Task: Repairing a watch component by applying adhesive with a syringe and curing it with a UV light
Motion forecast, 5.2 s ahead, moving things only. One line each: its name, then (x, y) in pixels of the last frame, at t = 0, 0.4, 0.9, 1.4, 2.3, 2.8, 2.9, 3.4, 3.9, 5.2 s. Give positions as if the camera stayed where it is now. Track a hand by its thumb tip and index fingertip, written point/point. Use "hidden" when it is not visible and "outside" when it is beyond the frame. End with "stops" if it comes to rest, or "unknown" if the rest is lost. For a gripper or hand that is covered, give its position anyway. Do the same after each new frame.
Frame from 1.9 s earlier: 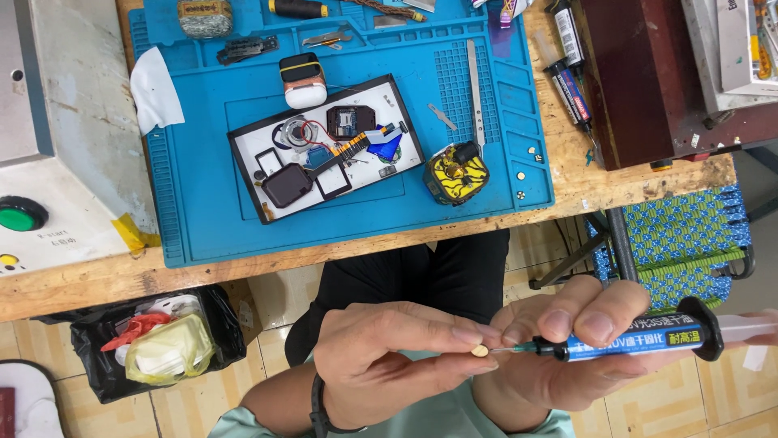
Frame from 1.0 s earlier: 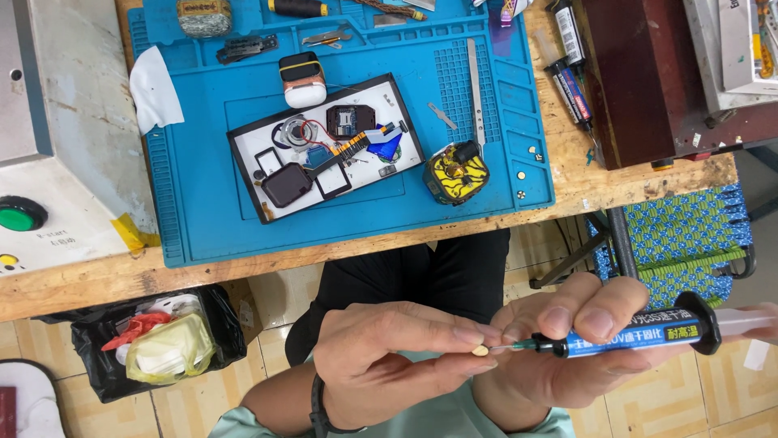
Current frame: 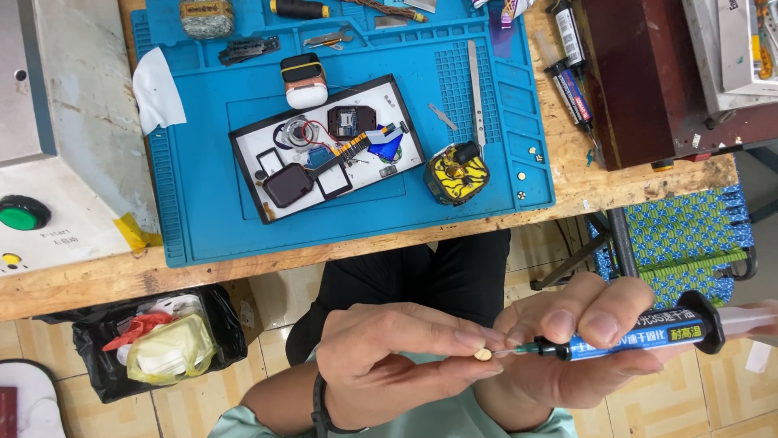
black adhesive syringe with blue label: (644, 333) (641, 329) (638, 323) (637, 321) (638, 318) (637, 317) (638, 315) (638, 312) (637, 311) (633, 307)
left hand: (497, 382)/(476, 346) (497, 376)/(474, 343) (494, 370)/(474, 336) (497, 371)/(477, 335) (497, 371)/(474, 338) (498, 373)/(472, 338) (498, 370)/(473, 337) (501, 368)/(481, 333) (499, 366)/(481, 333) (495, 360)/(480, 330)
right hand: (652, 357)/(591, 330) (645, 354)/(591, 328) (646, 343)/(589, 322) (646, 343)/(587, 321) (644, 342)/(588, 318) (646, 343)/(586, 317) (643, 339)/(586, 314) (645, 336)/(588, 312) stops

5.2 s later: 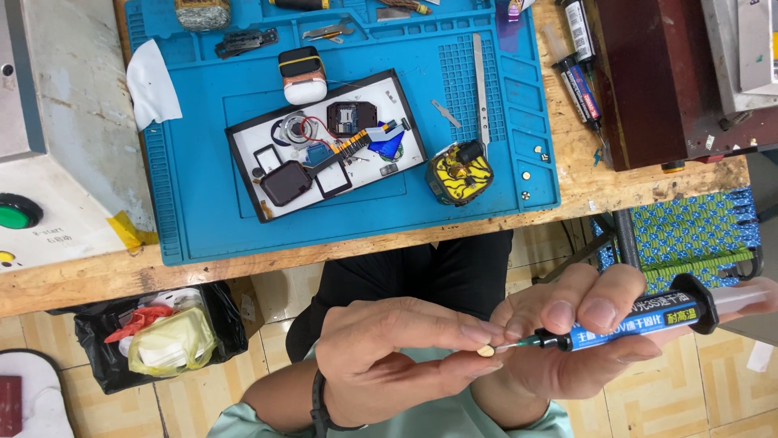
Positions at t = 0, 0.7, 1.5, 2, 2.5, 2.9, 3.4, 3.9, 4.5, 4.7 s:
left hand: (496, 372)/(482, 342) (494, 375)/(483, 342) (492, 371)/(486, 342) (492, 370)/(483, 340) (492, 368)/(484, 337) (493, 371)/(483, 340) (484, 370)/(485, 341) (476, 367)/(482, 336) stops

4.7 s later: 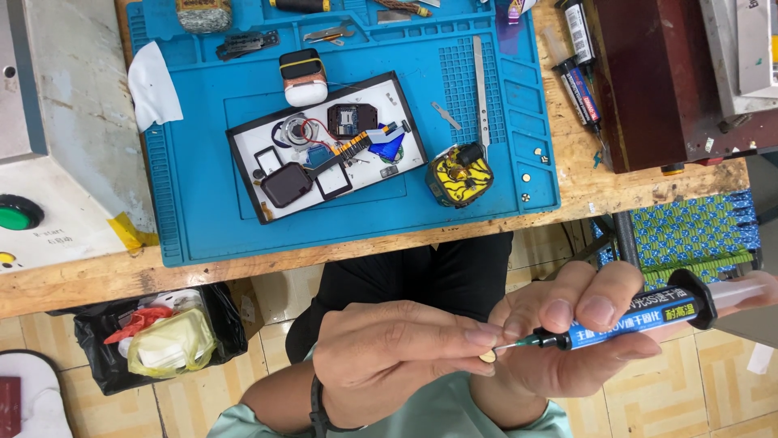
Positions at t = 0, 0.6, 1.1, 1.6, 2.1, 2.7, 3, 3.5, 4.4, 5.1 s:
black adhesive syringe with blue label: (642, 314) (641, 313) (642, 313) (643, 314) (643, 315) (644, 317) (673, 289) (596, 186) (563, 179) (563, 179)
small round gold watch component: (486, 356) (486, 356) (489, 358) (490, 361) (491, 360) (491, 357) (481, 329) (432, 243) (402, 260) (430, 305)
yellow tape-wrapped UV light: (461, 175) (461, 175) (461, 175) (461, 175) (461, 175) (461, 175) (461, 175) (461, 175) (487, 201) (532, 325)
left hand: (473, 366)/(480, 340) (475, 365)/(482, 339) (484, 372)/(486, 343) (490, 381)/(484, 345) (486, 378)/(483, 347) (498, 381)/(486, 344) (479, 352)/(472, 328) (434, 254)/(426, 241) (407, 269)/(398, 258) (424, 332)/(415, 308)
right hand: (651, 343)/(589, 313) (647, 341)/(588, 315) (651, 343)/(592, 316) (653, 340)/(595, 317) (655, 346)/(593, 322) (656, 345)/(594, 321) (725, 310)/outside (584, 203)/(611, 156) (494, 214)/(538, 165) (539, 388)/(589, 290)

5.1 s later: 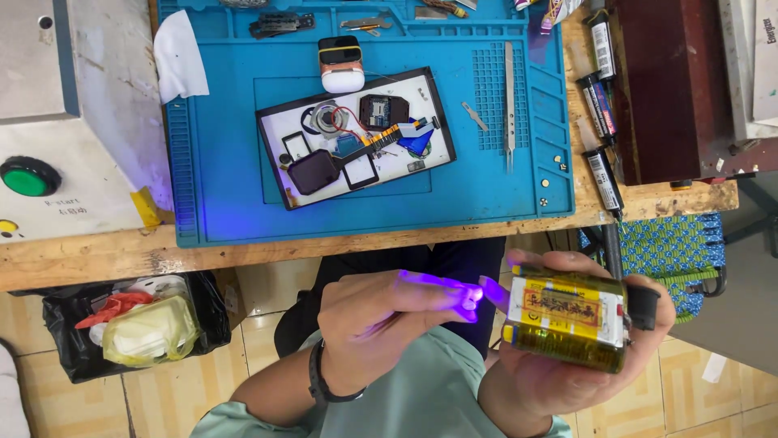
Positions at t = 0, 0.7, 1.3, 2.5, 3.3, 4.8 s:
small round gold watch component: (475, 294) (480, 320) (479, 362) (486, 359) (487, 360) (434, 214)
yellow tape-wrapped UV light: (571, 319) (577, 336) (607, 396) (610, 398) (604, 394) (497, 209)
left hand: (467, 321)/(460, 297) (456, 345)/(460, 330) (464, 374)/(462, 350) (442, 382)/(465, 363) (467, 383)/(465, 357) (426, 219)/(425, 210)
right hand: (597, 375)/(626, 287) (617, 393)/(628, 298) outside/(680, 354) outside/(698, 376) (576, 419)/(684, 373) (520, 241)/(528, 179)

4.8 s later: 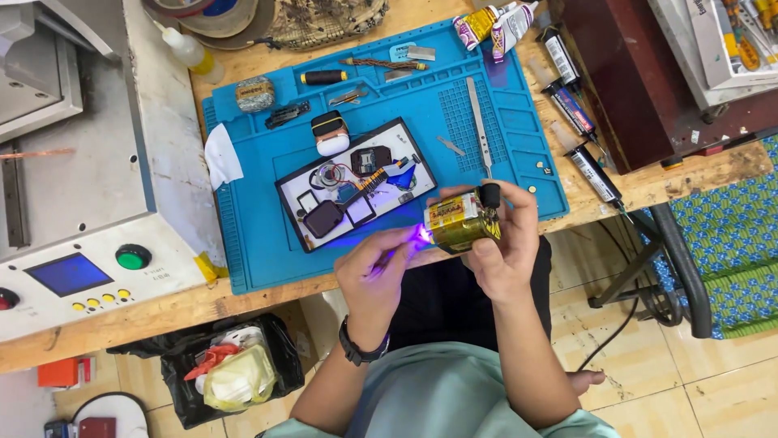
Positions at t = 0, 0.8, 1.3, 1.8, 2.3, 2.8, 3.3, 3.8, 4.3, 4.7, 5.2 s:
right hand: (483, 245)/(488, 189) (486, 246)/(496, 168) (480, 241)/(480, 189) (479, 244)/(489, 195) (480, 242)/(492, 193) (481, 244)/(498, 190) (479, 243)/(494, 191) (478, 243)/(493, 191) (480, 244)/(495, 192) stops

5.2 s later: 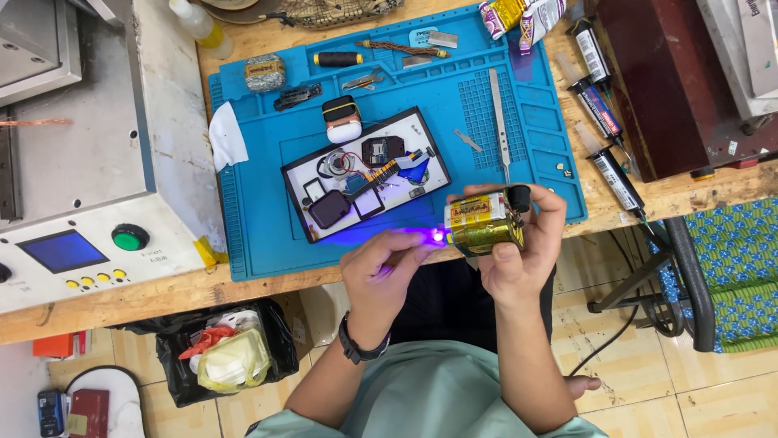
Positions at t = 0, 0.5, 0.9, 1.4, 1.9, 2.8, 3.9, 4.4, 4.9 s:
small round gold watch component: (436, 236) (437, 234) (438, 237) (438, 236) (437, 238) (437, 234) (436, 238) (436, 238) (426, 260)
yellow tape-wrapped UV light: (485, 223) (482, 221) (481, 226) (483, 222) (485, 225) (483, 220) (484, 227) (481, 224) (511, 218)
left hand: (436, 246)/(429, 241) (433, 245)/(425, 239) (436, 245)/(428, 238) (431, 246)/(422, 241) (431, 248)/(423, 242) (436, 245)/(427, 240) (435, 244)/(427, 243) (436, 245)/(423, 241) (427, 270)/(416, 261)
right hand: (501, 247)/(521, 194) (501, 247)/(522, 193) (499, 256)/(514, 188) (504, 247)/(517, 194) (505, 252)/(525, 199) (500, 243)/(519, 191) (500, 254)/(523, 200) (498, 253)/(517, 196) (523, 243)/(560, 178)

